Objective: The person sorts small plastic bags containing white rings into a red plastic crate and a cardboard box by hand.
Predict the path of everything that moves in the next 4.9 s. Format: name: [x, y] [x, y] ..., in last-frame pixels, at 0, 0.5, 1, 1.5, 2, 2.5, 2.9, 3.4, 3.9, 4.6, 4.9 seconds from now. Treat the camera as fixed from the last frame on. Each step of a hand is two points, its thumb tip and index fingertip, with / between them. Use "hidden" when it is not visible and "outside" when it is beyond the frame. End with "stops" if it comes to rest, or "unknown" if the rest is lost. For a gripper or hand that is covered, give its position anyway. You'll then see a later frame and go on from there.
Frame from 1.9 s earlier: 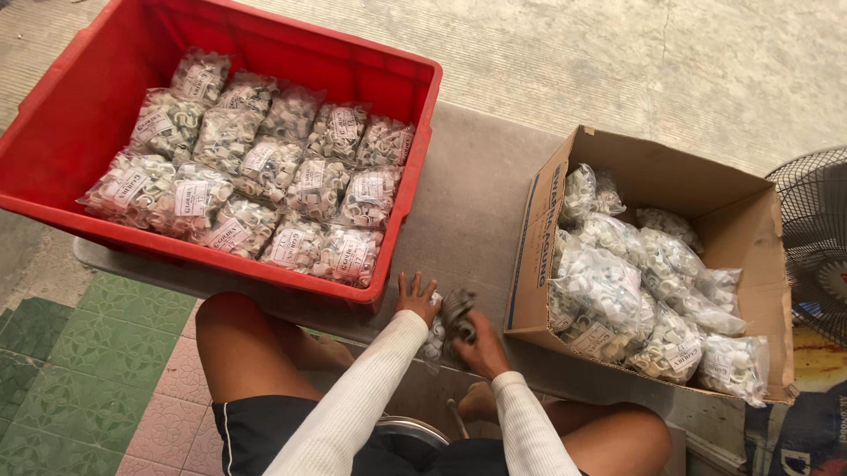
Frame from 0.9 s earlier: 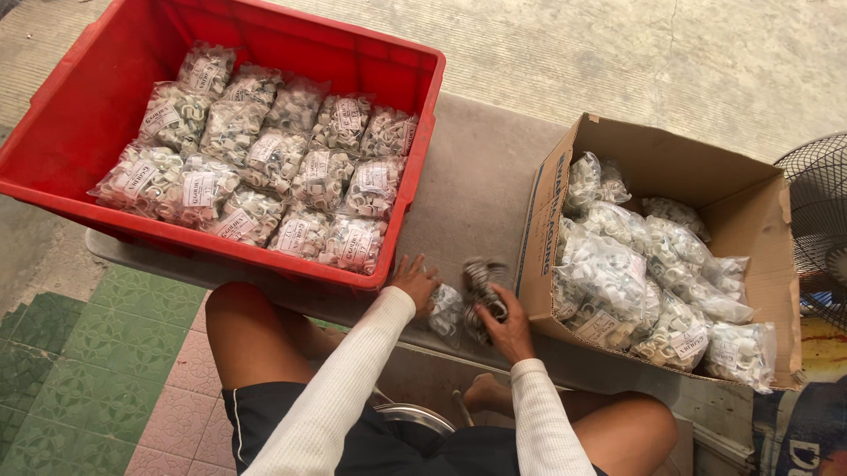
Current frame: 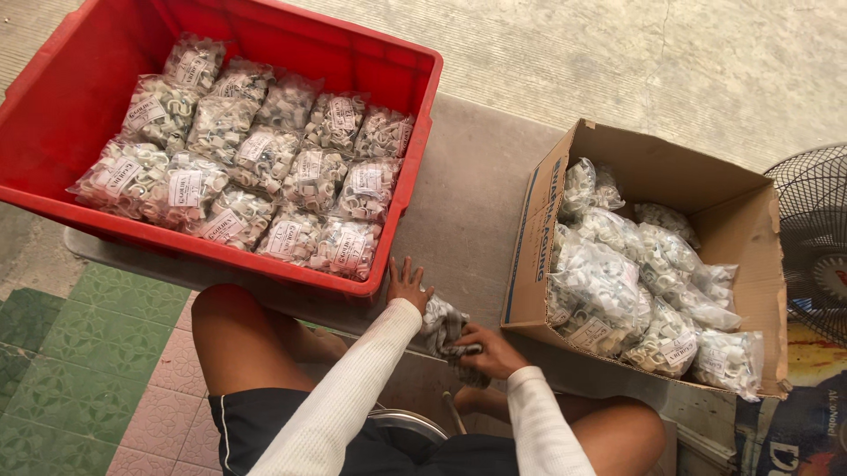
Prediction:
striped cloth rag: [457, 340] [454, 338] [461, 309] [454, 336] [454, 338] [458, 311] [466, 307] [481, 300] [432, 326] [438, 317] [448, 308]
right hand: [462, 363]/[452, 350] [457, 351]/[450, 343] [468, 324]/[465, 310] [458, 354]/[451, 342] [456, 352]/[451, 340] [466, 330]/[464, 312] [465, 324]/[466, 308] [475, 312]/[483, 290] [425, 355]/[432, 353] [434, 358]/[428, 356] [448, 341]/[442, 340]

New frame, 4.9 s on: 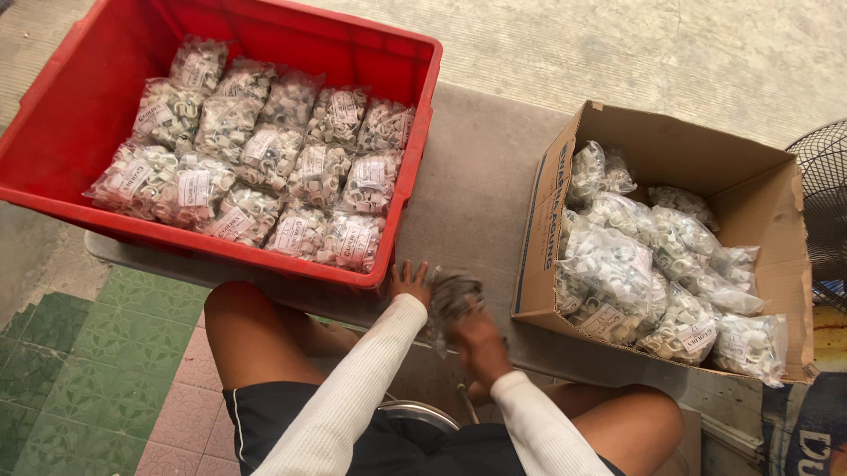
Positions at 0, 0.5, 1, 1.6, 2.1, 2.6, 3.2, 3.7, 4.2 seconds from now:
striped cloth rag: [453, 300] [448, 301] [481, 279] [449, 292] [440, 300] [433, 309] [477, 294] [483, 287] [435, 302]
clear bag of white rings: [441, 321] [442, 315] [444, 309] [442, 329] [453, 290] [451, 294] [446, 308] [447, 309] [456, 298]
right hand: [454, 334]/[448, 333] [427, 360]/[422, 345] [470, 307]/[488, 275] [454, 325]/[443, 305] [442, 339]/[423, 324] [431, 346]/[415, 327] [480, 305]/[480, 288] [463, 313]/[473, 287] [452, 343]/[431, 320]

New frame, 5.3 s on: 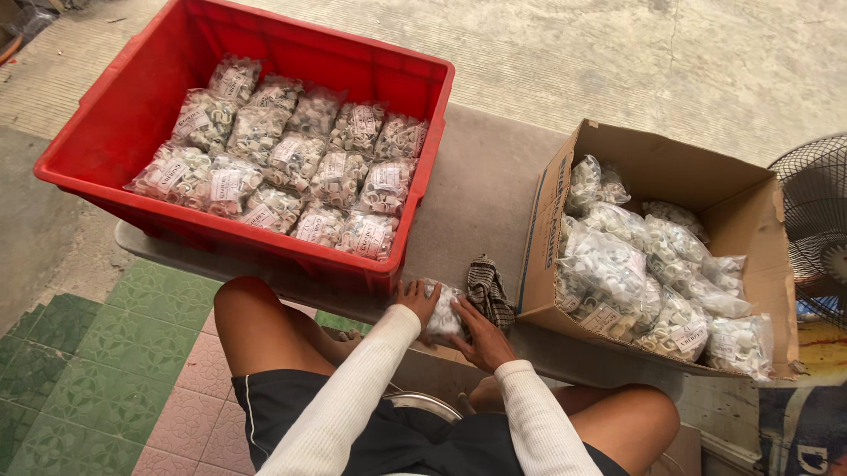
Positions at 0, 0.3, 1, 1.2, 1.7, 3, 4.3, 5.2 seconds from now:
clear bag of white rings: [443, 311] [456, 301] [447, 297] [445, 295] [459, 272] [402, 131] [404, 119] [403, 128]
left hand: [423, 330]/[441, 283] [454, 312]/[439, 283] [434, 292]/[447, 273] [430, 291]/[449, 271] [444, 265]/[463, 251] [385, 153]/[398, 119] [389, 138]/[407, 121] [565, 199]/[565, 198]
right hand: [452, 337]/[450, 302] [467, 302]/[463, 301] [452, 334]/[452, 283] [447, 330]/[450, 273] [463, 300]/[466, 253] [419, 145]/[409, 101] [408, 118]/[407, 114] [556, 246]/[557, 210]

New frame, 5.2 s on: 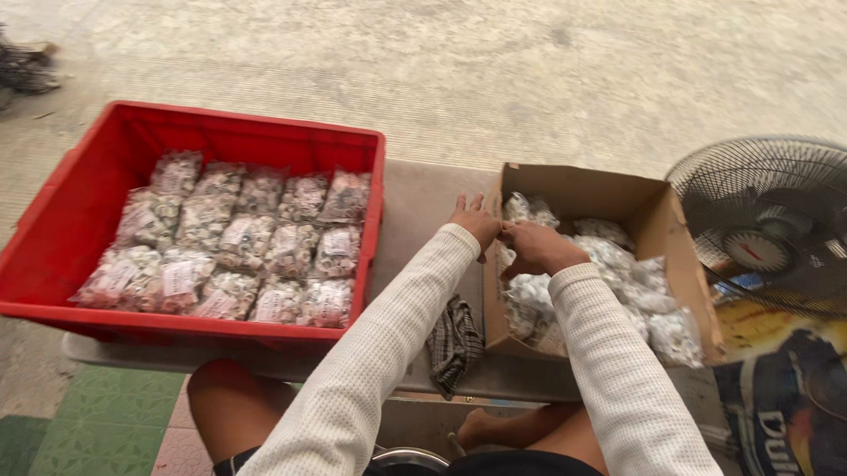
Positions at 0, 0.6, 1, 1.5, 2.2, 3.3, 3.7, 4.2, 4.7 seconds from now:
striped cloth rag: [454, 342] [454, 342] [454, 342] [454, 342] [454, 342] [454, 306] [433, 336] [426, 327] [438, 317]
clear bag of white rings: [536, 291] [546, 288] [551, 295] [532, 281] [423, 339] [422, 333] [422, 333] [415, 334] [421, 340]
left hand: [502, 236]/[504, 235] [521, 287]/[533, 268] [533, 280]/[532, 269] [525, 271]/[526, 242] [421, 315]/[412, 300] [411, 353]/[419, 320] [406, 335]/[420, 314] [402, 333]/[418, 307] [406, 341]/[423, 311]
right hand: [503, 280]/[498, 247] [544, 321]/[533, 270] [548, 297]/[540, 271] [540, 276]/[537, 269] [423, 327]/[432, 323] [448, 322]/[453, 301] [429, 353]/[431, 339] [430, 336]/[425, 314] [442, 327]/[439, 308]

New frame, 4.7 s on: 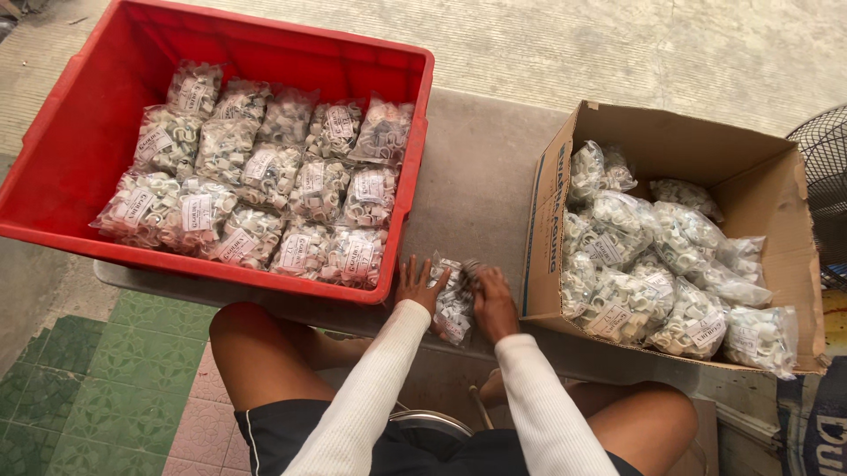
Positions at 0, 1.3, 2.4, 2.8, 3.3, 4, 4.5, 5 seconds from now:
striped cloth rag: [472, 280] [483, 293] [463, 295] [477, 292] [470, 331] [485, 343] [473, 328] [464, 323]
clear bag of white rings: [450, 301] [452, 306] [449, 283] [446, 289] [464, 286] [455, 300] [451, 316] [462, 303]
left hand: [434, 301]/[455, 271] [436, 302]/[458, 278] [433, 302]/[440, 284] [439, 325]/[455, 276] [428, 307]/[454, 274] [450, 336]/[461, 284] [446, 309]/[459, 284] [439, 340]/[456, 280]
right hand: [474, 289]/[473, 269] [482, 305]/[487, 284] [449, 333]/[453, 312] [463, 306]/[478, 283] [463, 355]/[464, 347] [485, 309]/[497, 289] [471, 321]/[460, 300] [454, 346]/[448, 320]

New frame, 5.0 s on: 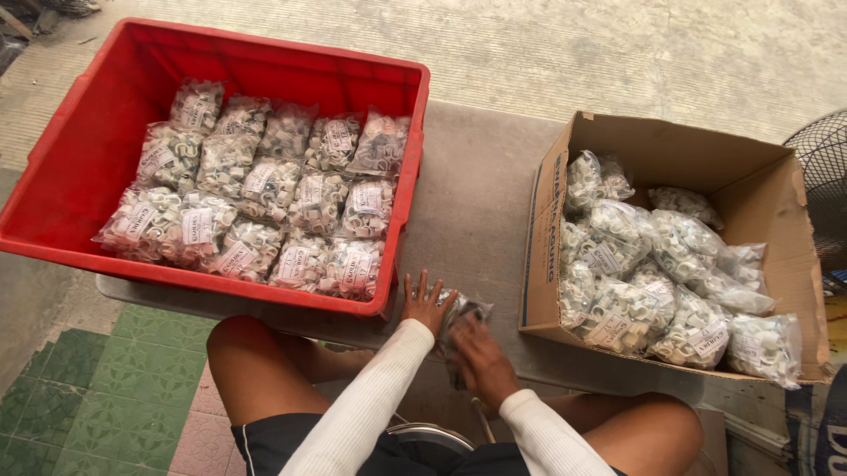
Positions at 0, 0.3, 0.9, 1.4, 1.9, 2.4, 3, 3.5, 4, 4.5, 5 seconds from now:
striped cloth rag: [459, 337] [484, 322] [457, 333] [473, 329] [472, 332] [460, 328] [461, 338] [454, 333] [455, 324] [454, 332] [478, 335]
clear bag of white rings: [463, 315] [452, 321] [467, 311] [448, 314] [456, 313] [454, 309] [453, 305] [473, 306] [466, 293] [469, 299] [458, 318]
left hand: [440, 352]/[457, 291] [438, 356]/[456, 290] [439, 320]/[455, 292] [442, 319]/[460, 294] [439, 312]/[455, 295] [435, 314]/[453, 287] [432, 331]/[443, 282] [433, 309]/[444, 282] [433, 309]/[441, 282] [439, 313]/[438, 285] [450, 320]/[456, 287]
right hand: [455, 358]/[449, 332] [477, 329]/[476, 302] [457, 366]/[441, 346] [475, 326]/[478, 306] [482, 318]/[487, 301] [458, 327]/[463, 303] [460, 345]/[461, 322] [448, 354]/[443, 330] [447, 335]/[447, 312] [454, 351]/[447, 339] [481, 329]/[480, 315]

